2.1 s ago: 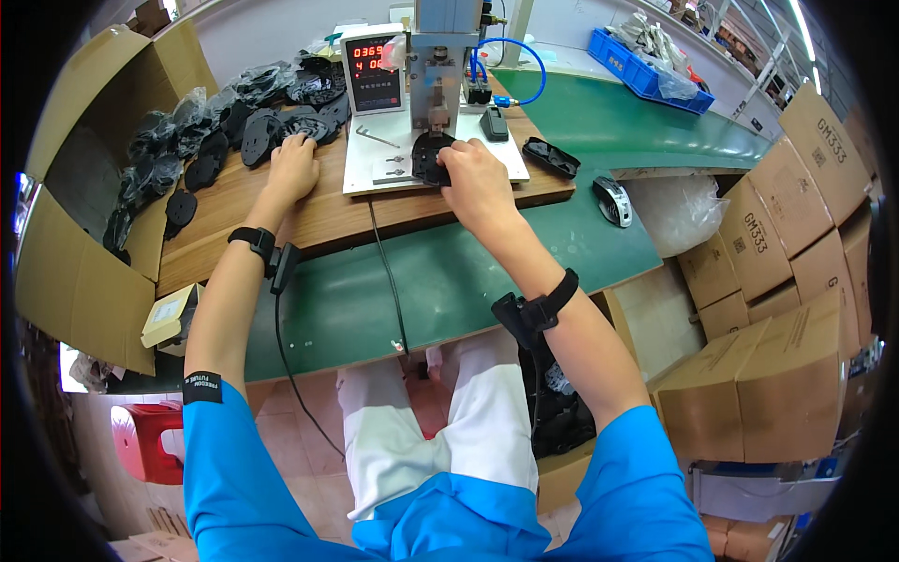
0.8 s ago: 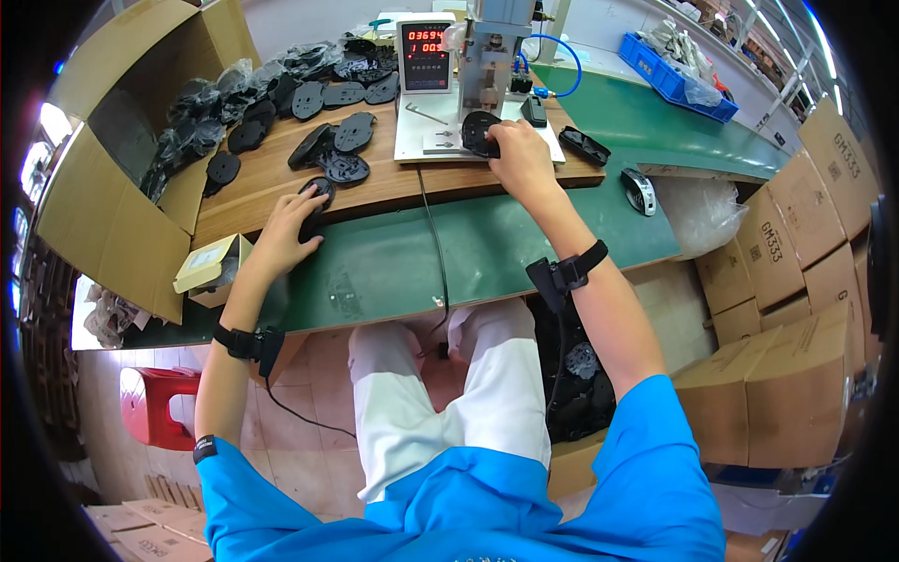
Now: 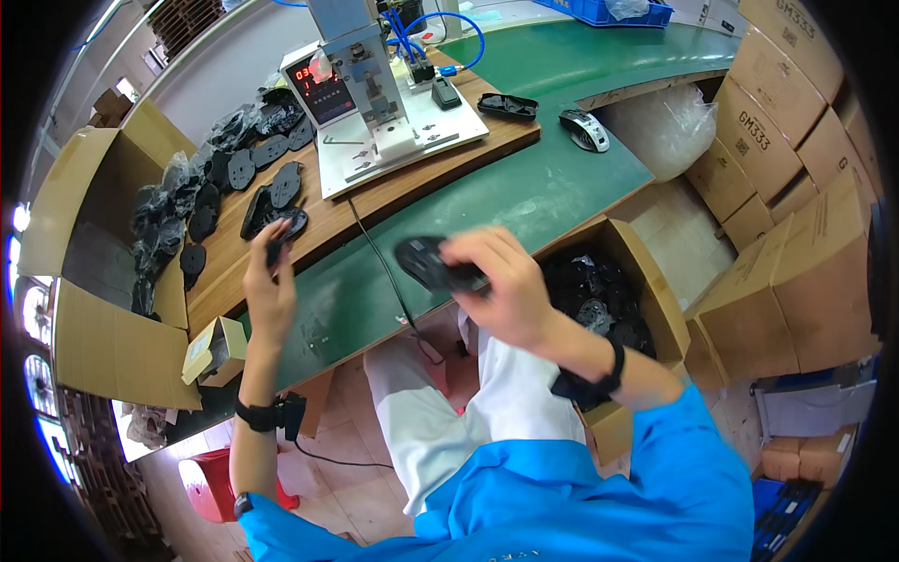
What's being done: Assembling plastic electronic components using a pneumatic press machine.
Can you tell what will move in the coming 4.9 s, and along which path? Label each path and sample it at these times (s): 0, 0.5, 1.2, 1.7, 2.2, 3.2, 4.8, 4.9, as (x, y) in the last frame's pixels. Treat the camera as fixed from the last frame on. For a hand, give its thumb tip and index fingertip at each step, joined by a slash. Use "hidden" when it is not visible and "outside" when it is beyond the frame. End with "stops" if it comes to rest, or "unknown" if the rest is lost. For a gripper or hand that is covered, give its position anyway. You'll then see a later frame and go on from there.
black plastic mouse base plate: (438, 266) (618, 347) (595, 320) hidden hidden hidden hidden hidden
black plastic mouse base plate: (278, 244) (389, 137) (390, 135) (390, 142) (389, 144) (391, 141) (597, 321) (596, 321)
black plastic mouse base plate: (256, 212) (256, 212) (256, 212) (256, 212) (256, 212) (249, 227) (391, 135) (391, 135)
left hand: (285, 249)/(282, 223) (389, 158)/(401, 138) (387, 168)/(403, 140) (379, 170)/(377, 124) (353, 187)/(341, 146) (236, 228)/(242, 187) (400, 159)/(407, 136) (401, 159)/(408, 137)
right hand: (462, 281)/(456, 257) (614, 351)/(617, 335) (602, 337)/(610, 319) (426, 187)/(409, 145) (413, 148)/(404, 148) (415, 151)/(406, 145) (601, 338)/(603, 323) (603, 339)/(605, 324)

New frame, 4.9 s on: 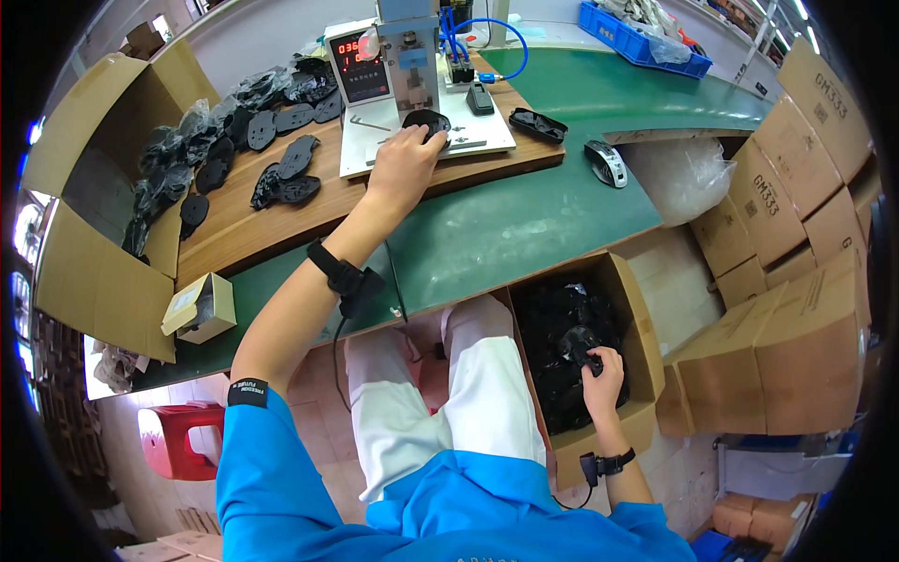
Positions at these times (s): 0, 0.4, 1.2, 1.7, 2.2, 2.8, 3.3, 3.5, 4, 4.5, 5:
black plastic mouse base plate: (426, 128) (424, 128) (414, 129) (414, 135) (411, 136) (409, 138) (415, 127) (465, 181) (566, 360) (571, 352) (545, 334)
black plastic mouse base plate: (296, 190) (296, 190) (296, 190) (296, 190) (296, 190) (303, 213) (323, 177) (380, 151) (424, 129) stops
black plastic mouse base plate: (296, 156) (296, 156) (296, 156) (296, 156) (291, 178) (285, 197) (278, 228) stops
left hand: (429, 153)/(441, 133) (426, 153)/(437, 134) (418, 159)/(417, 114) (294, 196)/(300, 169) (291, 215)/(293, 204) (296, 236)/(301, 212) (332, 183)/(331, 162) (381, 174)/(391, 146) (415, 152)/(438, 133) (425, 156)/(443, 135) (415, 162)/(441, 134)
right hand: (586, 368)/(591, 354) (580, 361)/(590, 339) (439, 156)/(433, 136) (440, 156)/(427, 138) (441, 158)/(430, 138) (443, 150)/(429, 140) (445, 132)/(433, 123) (475, 190)/(464, 167) (562, 365)/(561, 349) (573, 355)/(570, 342) (539, 343)/(540, 325)

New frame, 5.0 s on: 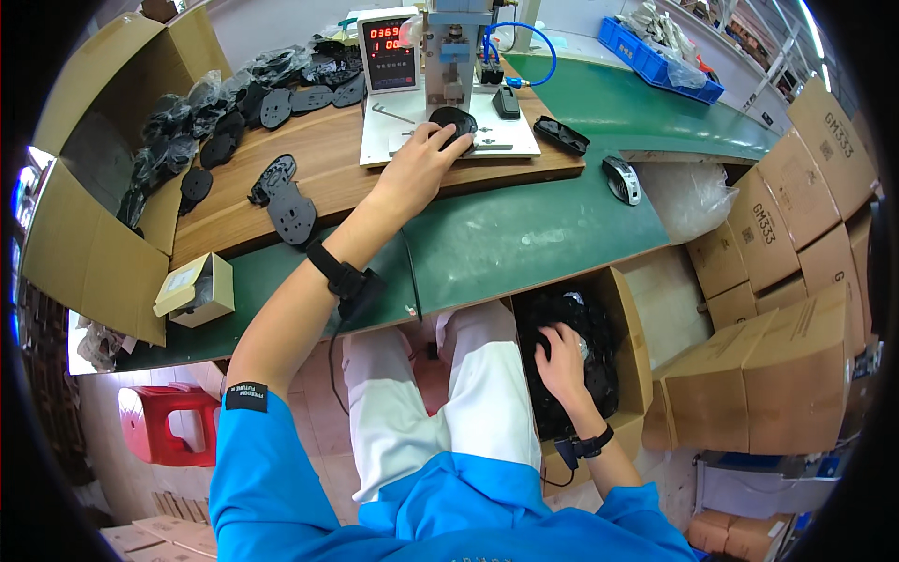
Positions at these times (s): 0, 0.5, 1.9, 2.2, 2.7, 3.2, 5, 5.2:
black plastic mouse base plate: (452, 126) (445, 129) (448, 124) (444, 125) (521, 213) (595, 352) hidden hidden
black plastic mouse base plate: (291, 214) (291, 214) (328, 202) (331, 205) (393, 161) (445, 124) stops
left hand: (437, 159)/(466, 132) (445, 158)/(459, 115) (332, 234)/(345, 205) (329, 241)/(344, 208) (372, 190)/(401, 162) (431, 150)/(455, 132) (426, 159)/(443, 116) (429, 163)/(441, 114)
right hand: (540, 350)/(542, 332) (468, 167)/(461, 134) (460, 155)/(451, 146) (458, 150)/(449, 146) (501, 235)/(497, 207) (581, 380)/(582, 362) (464, 176)/(459, 138) (456, 147)/(452, 135)

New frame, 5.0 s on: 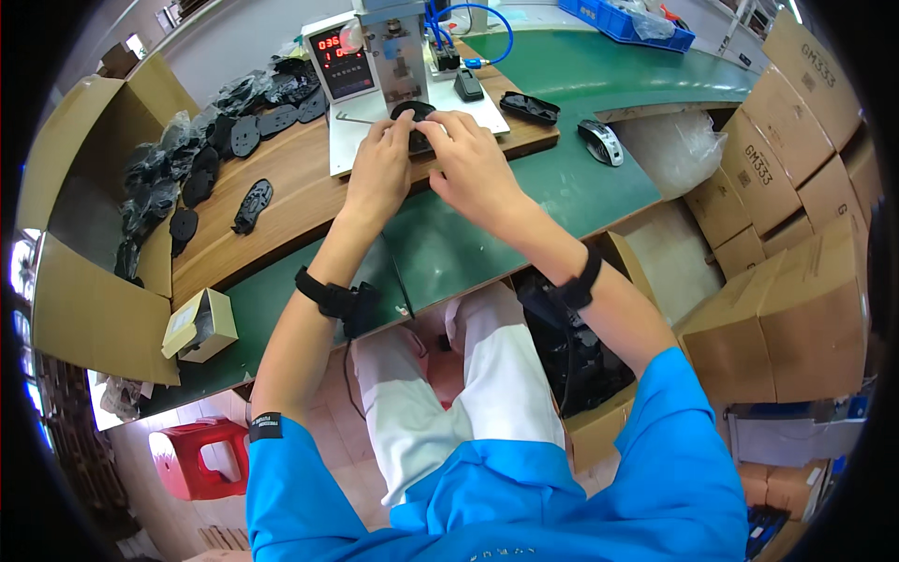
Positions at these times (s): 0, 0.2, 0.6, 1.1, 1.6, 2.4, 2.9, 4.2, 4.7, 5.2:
black plastic mouse base plate: (413, 125) (412, 123) (406, 125) (408, 125) (413, 123) (450, 173) (595, 368) hidden hidden hidden
black plastic mouse base plate: (253, 205) (253, 205) (253, 205) (285, 195) (303, 214) (373, 156) (412, 121) stops
left hand: (398, 156)/(406, 111) (401, 160)/(403, 109) (288, 215)/(283, 177) (284, 237)/(298, 198) (293, 251)/(305, 210) (368, 179)/(391, 142) (407, 144)/(425, 122) (382, 173)/(377, 123) unknown
right hand: (435, 167)/(423, 131) (424, 140)/(419, 128) (431, 144)/(419, 130) (434, 141)/(422, 133) (433, 148)/(420, 128) (481, 195)/(463, 174) (589, 368)/(590, 355) (426, 141)/(415, 129) stops

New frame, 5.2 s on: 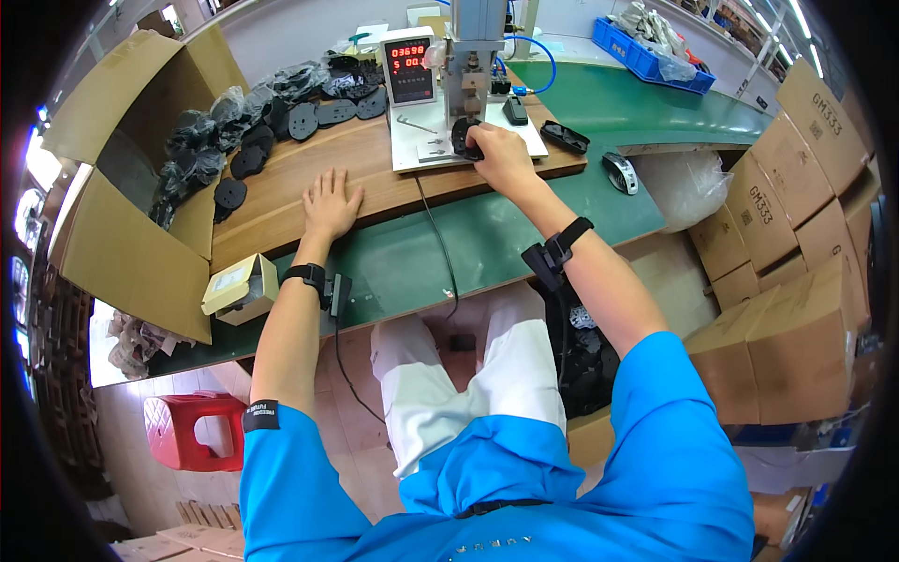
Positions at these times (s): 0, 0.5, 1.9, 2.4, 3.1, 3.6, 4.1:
black plastic mouse base plate: (466, 138) (467, 139) (527, 104) (520, 108) (510, 98) stops
right hand: (482, 152)/(473, 143) (482, 156)/(473, 148) (536, 85)/(526, 69) (530, 86)/(517, 74) (502, 117)/(519, 76) stops

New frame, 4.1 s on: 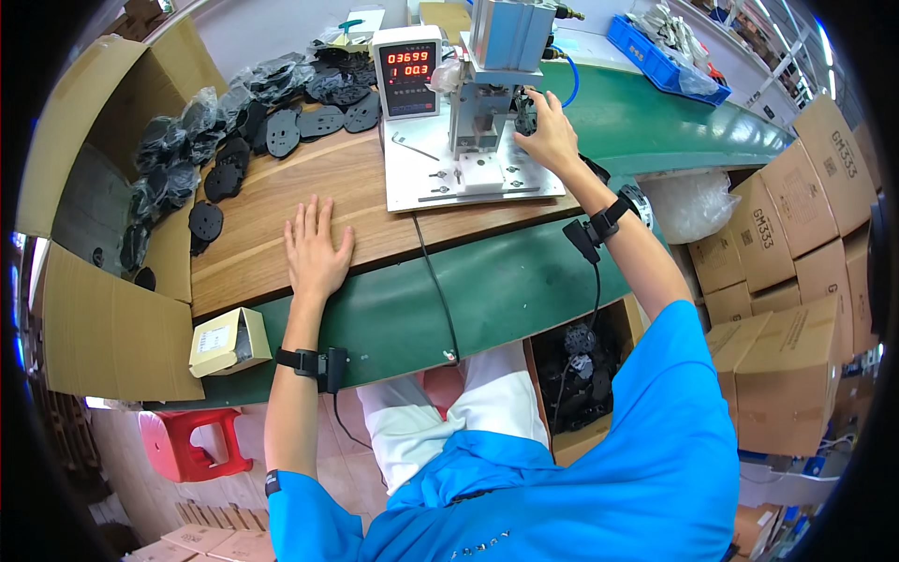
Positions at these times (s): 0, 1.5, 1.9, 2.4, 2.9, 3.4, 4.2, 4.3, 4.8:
black plastic mouse base plate: (524, 114) (606, 365) hidden hidden hidden hidden hidden hidden hidden
black plastic mouse base plate: (207, 222) (207, 222) (207, 222) (177, 238) (328, 150) stops
black plastic mouse base plate: (223, 180) (223, 180) (223, 180) (200, 181) (269, 180) stops
black plastic mouse base plate: (282, 132) (282, 132) (282, 132) (282, 132) (282, 132) (312, 135) (324, 128) stops
black plastic mouse base plate: (320, 121) (320, 121) (320, 121) (320, 121) (320, 121) (345, 118) hidden hidden hidden
left hand: (347, 230)/(325, 200) (318, 225)/(303, 199) (341, 224)/(320, 196) (225, 175)/(190, 192) (267, 118)/(241, 111) (284, 136)/(280, 130) (337, 102)/(331, 90) (332, 112)/(327, 100) (386, 78)/(387, 64)
right hand: (516, 135)/(530, 90) (595, 369)/(620, 350) (589, 365)/(592, 351) (616, 372)/(600, 350) (578, 356)/(561, 337) (557, 365)/(539, 348) (549, 364)/(531, 350) (548, 359)/(530, 346) (540, 340)/(530, 335)

